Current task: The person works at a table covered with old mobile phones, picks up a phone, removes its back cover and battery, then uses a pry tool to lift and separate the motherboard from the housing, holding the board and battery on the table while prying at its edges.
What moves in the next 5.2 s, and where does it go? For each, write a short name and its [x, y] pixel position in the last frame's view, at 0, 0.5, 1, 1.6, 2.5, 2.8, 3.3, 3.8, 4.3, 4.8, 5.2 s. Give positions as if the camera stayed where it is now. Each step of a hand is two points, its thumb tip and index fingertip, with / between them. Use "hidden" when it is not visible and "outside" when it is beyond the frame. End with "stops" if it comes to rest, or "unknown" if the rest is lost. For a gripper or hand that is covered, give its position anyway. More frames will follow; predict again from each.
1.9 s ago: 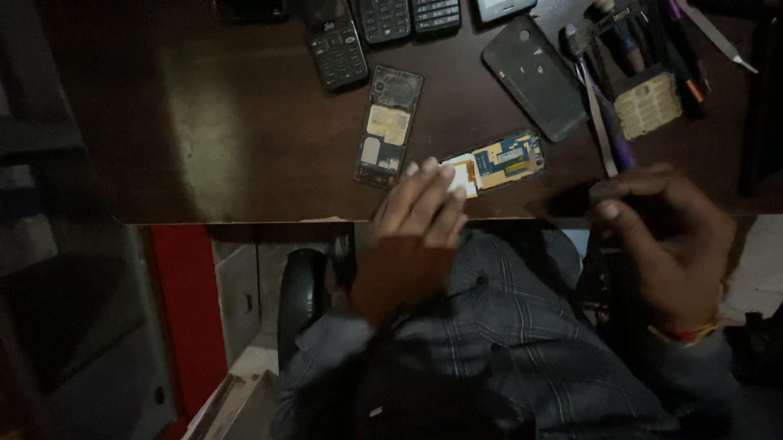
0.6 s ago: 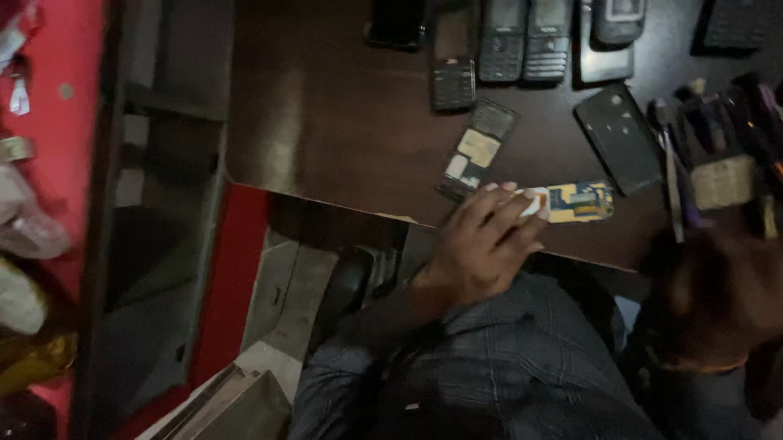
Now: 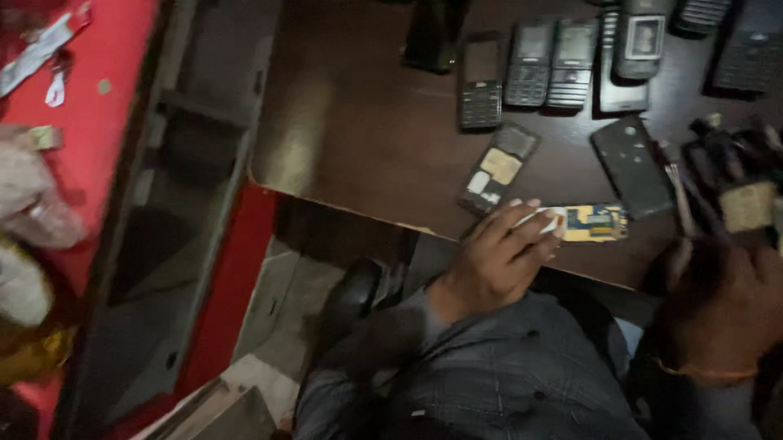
phone motherboard with white screen backing: [570, 222] [555, 229] [555, 229] [558, 229] [562, 231] [557, 230] [547, 221] [545, 214] [540, 208] stops
metal tweezers: [681, 205] [742, 271] [664, 365] [630, 263] [623, 256] [618, 259] [601, 265] [594, 258] [582, 252] stops
left hand: [542, 255]/[560, 231] [560, 309]/[589, 290] [560, 349]/[577, 325] [533, 266]/[537, 238] [536, 269]/[542, 244] [532, 265]/[537, 240] [519, 243]/[525, 224] [517, 233]/[525, 217] [512, 225]/[521, 208] stops
right hand: [691, 258]/[703, 256] [730, 350]/[757, 344] [588, 367]/[601, 338] [582, 257]/[598, 246] [579, 257]/[591, 252] [577, 254]/[588, 248] [563, 241]/[568, 232] [560, 234]/[567, 225] [553, 225]/[562, 217] stops

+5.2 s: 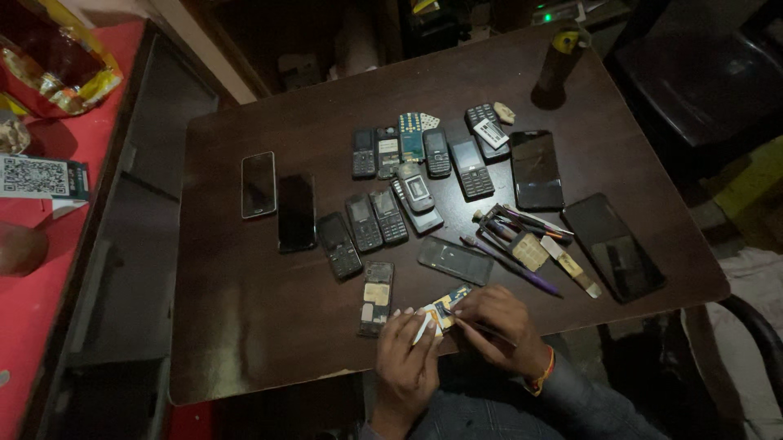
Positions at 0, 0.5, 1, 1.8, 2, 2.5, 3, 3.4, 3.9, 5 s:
phone motherboard with white screen backing: [440, 313] [443, 314] [444, 318] [458, 327] stops
metal tweezers: [482, 331] [485, 333] [490, 333] [509, 341] [509, 343] [512, 342] [510, 342] [508, 341] [504, 338] [503, 338]
left hand: [435, 339]/[432, 321] [437, 339]/[432, 322] [440, 343]/[437, 325] [456, 355]/[448, 332] stops
right hand: [460, 323]/[461, 314] [461, 324]/[462, 316] [469, 327]/[469, 317] [482, 333]/[484, 327] [480, 336]/[483, 329] [486, 338]/[486, 330] [484, 336]/[486, 329] [486, 336]/[484, 327] [482, 334]/[480, 323] [480, 333]/[477, 320]

